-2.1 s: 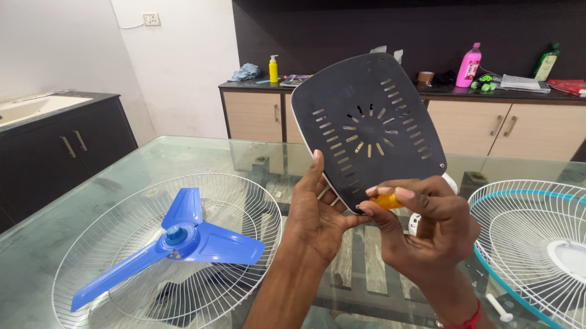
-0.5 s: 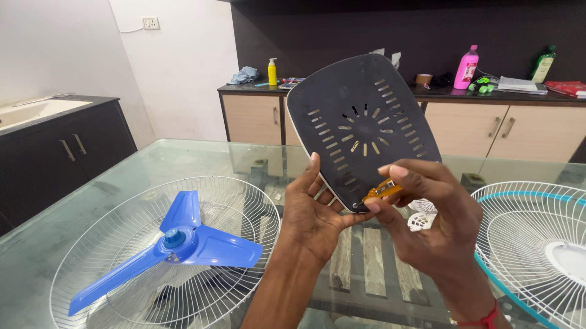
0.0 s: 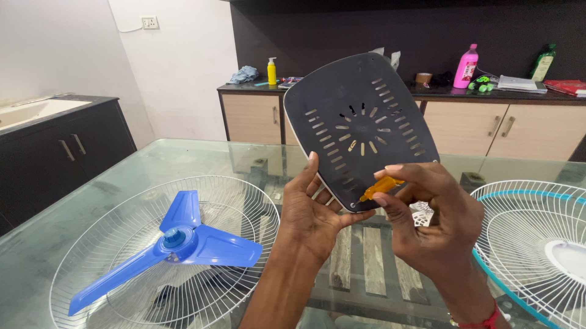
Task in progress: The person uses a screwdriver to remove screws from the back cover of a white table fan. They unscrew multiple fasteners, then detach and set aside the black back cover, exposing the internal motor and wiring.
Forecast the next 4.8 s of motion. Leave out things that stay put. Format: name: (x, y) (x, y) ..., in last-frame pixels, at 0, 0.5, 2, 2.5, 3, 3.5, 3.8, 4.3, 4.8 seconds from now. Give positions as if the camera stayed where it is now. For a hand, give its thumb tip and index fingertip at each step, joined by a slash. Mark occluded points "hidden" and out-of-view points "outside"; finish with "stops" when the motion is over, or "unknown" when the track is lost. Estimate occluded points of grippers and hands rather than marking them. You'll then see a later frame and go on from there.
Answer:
right hand: (375, 195)/(395, 164) (363, 205)/(382, 175) (359, 204)/(394, 176) (366, 198)/(381, 172) (361, 208)/(393, 180) (375, 196)/(397, 173) (373, 206)/(399, 179) (378, 195)/(395, 165) (362, 198)/(384, 167)

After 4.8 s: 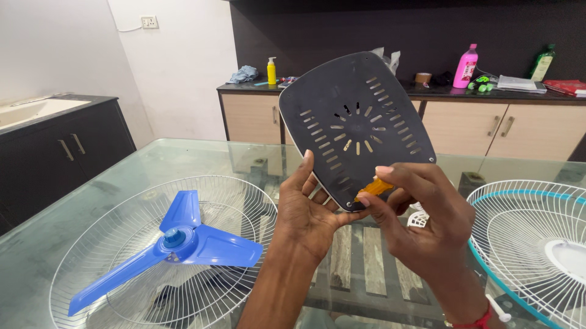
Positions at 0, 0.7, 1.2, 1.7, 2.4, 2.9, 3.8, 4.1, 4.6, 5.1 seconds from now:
right hand: (361, 199)/(384, 167) (360, 203)/(382, 172) (377, 191)/(396, 159) (360, 202)/(384, 172) (369, 201)/(386, 171) (375, 196)/(392, 170) (358, 204)/(379, 177) (368, 196)/(387, 167) (359, 204)/(381, 175) (370, 194)/(400, 160)

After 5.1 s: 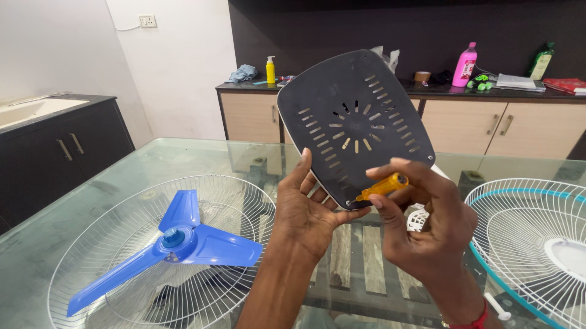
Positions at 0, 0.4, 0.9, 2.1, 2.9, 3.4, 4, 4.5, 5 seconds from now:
yellow screwdriver: (382, 187) (378, 194) (379, 189) (372, 191) stops
right hand: (370, 193)/(400, 159) (358, 203)/(384, 175) (372, 194)/(392, 166) (358, 203)/(379, 170) (364, 201)/(387, 161) (359, 204)/(383, 163) (354, 210)/(380, 168) (363, 201)/(385, 163) (359, 205)/(384, 165)

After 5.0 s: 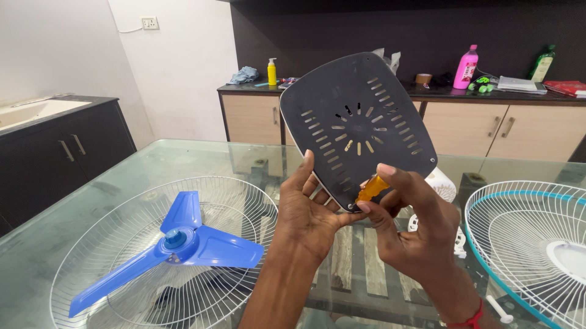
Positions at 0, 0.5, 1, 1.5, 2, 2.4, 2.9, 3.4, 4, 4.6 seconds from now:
right hand: (360, 206)/(385, 166) (366, 206)/(383, 171) (364, 201)/(395, 160) (357, 206)/(391, 168) (366, 199)/(386, 169) (354, 208)/(381, 173) (357, 210)/(379, 177) (362, 201)/(386, 163) stops

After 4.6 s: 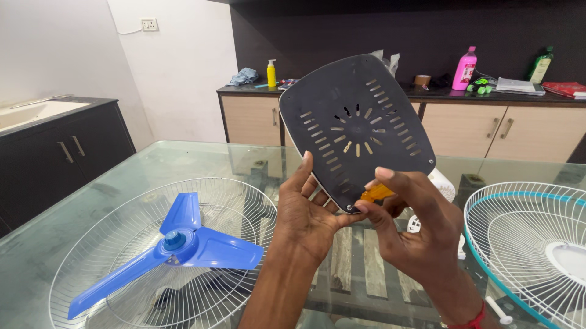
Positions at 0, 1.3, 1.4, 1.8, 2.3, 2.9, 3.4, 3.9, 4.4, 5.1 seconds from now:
yellow screwdriver: (376, 192) (376, 191) (380, 189) (415, 175) (381, 220) (389, 215) (426, 201) (464, 195) (475, 217) (465, 261)
small silver screw: (350, 208) (349, 208) (348, 207) (350, 209) (349, 208) (353, 203) (384, 191) (427, 196) hidden hidden
right hand: (357, 206)/(382, 166) (360, 202)/(382, 163) (363, 198)/(389, 156) (395, 187)/(408, 139) (349, 223)/(356, 203) (355, 211)/(359, 199) (386, 200)/(392, 194) (428, 199)/(433, 196) (465, 237)/(469, 217) (476, 282)/(471, 262)

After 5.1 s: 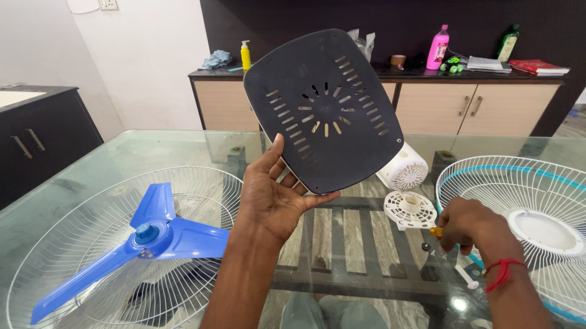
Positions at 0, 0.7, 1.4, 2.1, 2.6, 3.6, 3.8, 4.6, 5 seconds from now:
white table fan body with black vented cover: (325, 110) (325, 109) (325, 110) (331, 122) (332, 117) (322, 108) (317, 108) (315, 99) (318, 97)
yellow screwdriver: (437, 232) (434, 235) (438, 185) (401, 147) (389, 155) (358, 180) (360, 180) (396, 138) (374, 148)
left hand: (281, 138)/(302, 147) (280, 137)/(301, 149) (281, 137)/(302, 149) (276, 134)/(297, 150) (284, 148)/(282, 148) (268, 142)/(299, 151) (266, 143)/(304, 146) (255, 140)/(297, 153) (255, 142)/(303, 146)
right hand: (446, 252)/(442, 233) (445, 260)/(442, 245) (418, 194)/(434, 186) (381, 148)/(388, 140) (367, 148)/(379, 145) (352, 155)/(344, 161) (362, 153)/(344, 163) (404, 131)/(406, 112) (362, 153)/(378, 126)

